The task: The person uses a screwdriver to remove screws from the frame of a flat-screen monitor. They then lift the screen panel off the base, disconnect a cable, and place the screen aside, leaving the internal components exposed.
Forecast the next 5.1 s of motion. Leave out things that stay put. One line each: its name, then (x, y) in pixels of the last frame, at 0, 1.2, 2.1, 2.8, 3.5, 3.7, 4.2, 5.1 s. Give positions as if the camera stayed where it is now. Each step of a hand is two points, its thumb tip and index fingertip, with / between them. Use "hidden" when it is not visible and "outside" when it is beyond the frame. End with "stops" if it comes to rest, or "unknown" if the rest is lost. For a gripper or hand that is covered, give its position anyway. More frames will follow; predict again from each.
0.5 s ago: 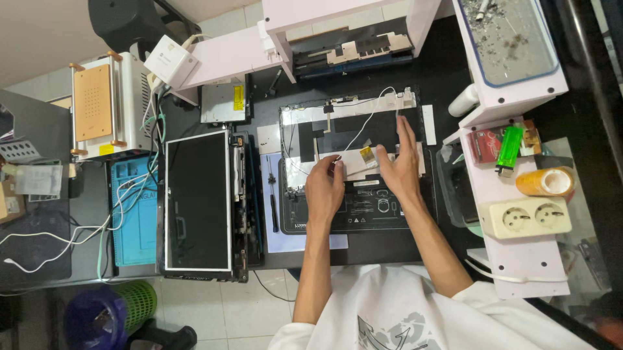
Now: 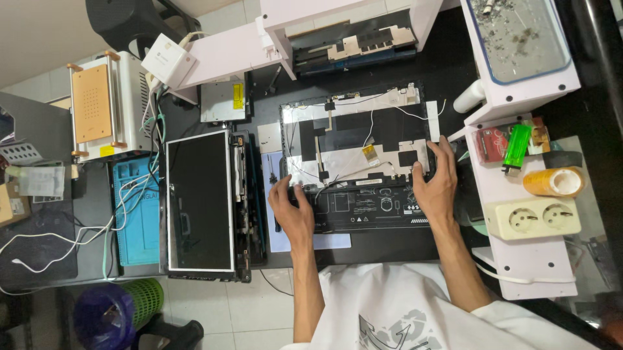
left hand: (299, 186)/(291, 176) (307, 182)/(299, 176) (307, 183)/(301, 176) (302, 182)/(299, 176) (302, 181)/(299, 175) (302, 182)/(299, 176) (301, 184)/(299, 177) (300, 198)/(296, 188)
right hand: (419, 165)/(431, 144) (414, 162)/(421, 145) (417, 159)/(418, 150) (413, 162)/(415, 155) (413, 162)/(414, 155) (413, 162)/(414, 155) (413, 163)/(415, 155) (388, 173)/(389, 159)

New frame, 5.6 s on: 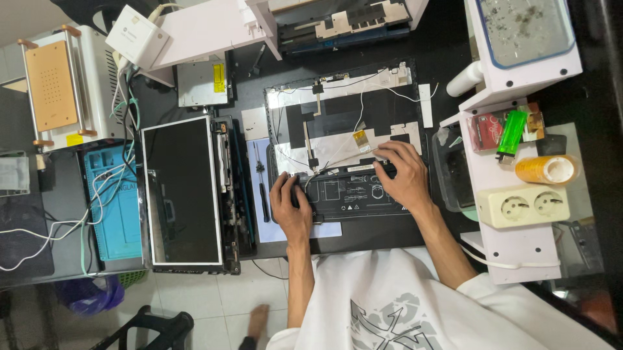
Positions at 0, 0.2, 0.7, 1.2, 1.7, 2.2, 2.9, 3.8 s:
left hand: (297, 188)/(294, 178) (296, 188)/(294, 178) (296, 189)/(294, 178) (282, 188)/(275, 178) (284, 185)/(275, 176) (283, 186)/(275, 176) (284, 178)/(271, 168) (282, 174)/(268, 164)
right hand: (376, 165)/(377, 154) (376, 164)/(377, 154) (376, 165)/(376, 155) (377, 164)/(378, 153) (378, 165)/(379, 154) (378, 165)/(378, 155) (401, 154)/(412, 134) (407, 154)/(419, 129)

